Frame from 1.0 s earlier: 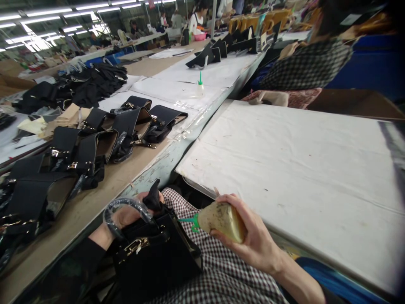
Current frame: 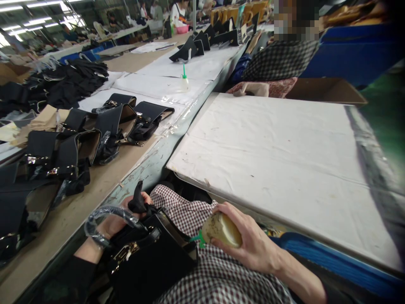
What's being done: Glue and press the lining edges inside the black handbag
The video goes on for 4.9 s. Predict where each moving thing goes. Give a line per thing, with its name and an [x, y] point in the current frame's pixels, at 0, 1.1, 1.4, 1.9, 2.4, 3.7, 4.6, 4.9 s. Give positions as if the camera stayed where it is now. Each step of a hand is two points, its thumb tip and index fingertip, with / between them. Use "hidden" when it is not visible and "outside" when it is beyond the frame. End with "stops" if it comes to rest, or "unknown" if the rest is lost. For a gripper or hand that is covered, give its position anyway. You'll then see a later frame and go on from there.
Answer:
black handbag with plastic-wrapped handles: [149, 255] [148, 252] [147, 251] [149, 254] [150, 253] [160, 263] [156, 271] [155, 273]
yellowish glue bottle with green nozzle: [220, 231] [235, 218] [218, 218] [206, 213] [209, 216] [213, 214] [220, 222] [215, 224]
right hand: [216, 239]/[213, 212] [235, 217]/[234, 202] [216, 224]/[220, 201] [201, 217]/[206, 195] [203, 219]/[208, 201] [208, 218]/[211, 201] [214, 221]/[217, 209] [209, 224]/[211, 212]

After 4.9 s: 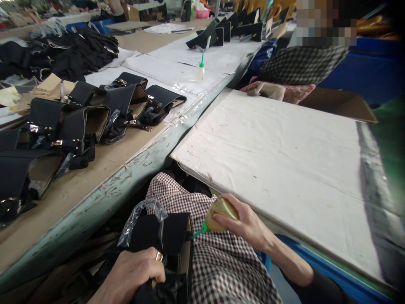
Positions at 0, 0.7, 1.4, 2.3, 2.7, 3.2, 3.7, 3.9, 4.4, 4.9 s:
black handbag with plastic-wrapped handles: [162, 252] [165, 256] [166, 255] [167, 248] [164, 250] [165, 251] [167, 252] [170, 252] [170, 249] [110, 256]
yellowish glue bottle with green nozzle: [221, 215] [229, 240] [229, 224] [230, 226] [230, 222] [240, 241] [234, 235] [222, 224] [218, 211] [256, 193]
left hand: [157, 274]/[157, 291] [161, 275]/[158, 282] [161, 270]/[156, 282] [163, 269]/[156, 280] [163, 270]/[158, 280] [162, 269]/[156, 277] [165, 271]/[160, 278] [167, 269]/[164, 278] [166, 268]/[164, 277] [101, 232]/[101, 230]
right hand: [215, 214]/[217, 203] [228, 231]/[221, 231] [227, 218]/[227, 215] [227, 234]/[231, 212] [227, 220]/[228, 208] [239, 235]/[231, 220] [229, 227]/[226, 229] [216, 216]/[217, 222] [214, 202]/[215, 209] [263, 187]/[254, 189]

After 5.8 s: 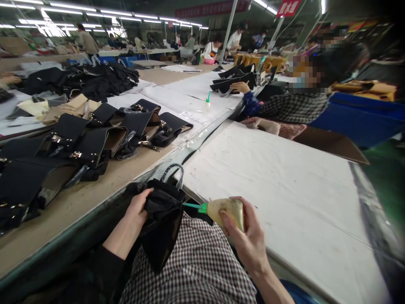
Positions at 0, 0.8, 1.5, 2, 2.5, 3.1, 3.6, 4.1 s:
yellowish glue bottle with green nozzle: [225, 213] [214, 224] [206, 236] [210, 232] [216, 216] [213, 224] [205, 245] [206, 248]
right hand: [224, 211]/[231, 202] [209, 221]/[218, 211] [201, 234]/[207, 226] [205, 230]/[212, 220] [213, 215]/[222, 206] [210, 223]/[218, 212] [200, 243]/[207, 229] [201, 248]/[208, 234]

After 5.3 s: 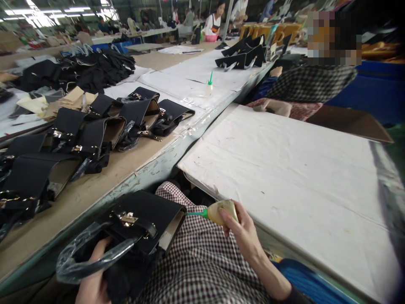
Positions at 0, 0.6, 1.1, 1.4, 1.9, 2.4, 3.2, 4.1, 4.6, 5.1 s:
yellowish glue bottle with green nozzle: [222, 213] [215, 217] [220, 222] [218, 219] [213, 232] [222, 224] [208, 246] [217, 300] [223, 252] [222, 245]
left hand: [118, 239]/[119, 229] [119, 243]/[114, 231] [116, 248]/[118, 233] [116, 249]/[118, 234] [120, 247]/[117, 232] [118, 247]/[119, 230] [117, 244]/[119, 232] unknown
right hand: [222, 209]/[224, 205] [213, 213]/[217, 210] [219, 216]/[219, 216] [217, 214]/[218, 213] [213, 228]/[214, 217] [220, 218]/[223, 213] [208, 243]/[208, 230] outside/[219, 279] [224, 252]/[224, 232] [221, 245]/[225, 230]

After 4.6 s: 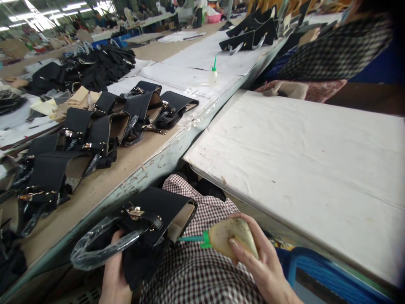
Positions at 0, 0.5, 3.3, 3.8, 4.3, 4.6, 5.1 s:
yellowish glue bottle with green nozzle: [231, 238] [230, 233] outside [183, 258] [189, 226] [213, 260] [209, 251]
left hand: [132, 229]/[135, 220] [134, 228]/[132, 220] outside/[172, 256] unknown

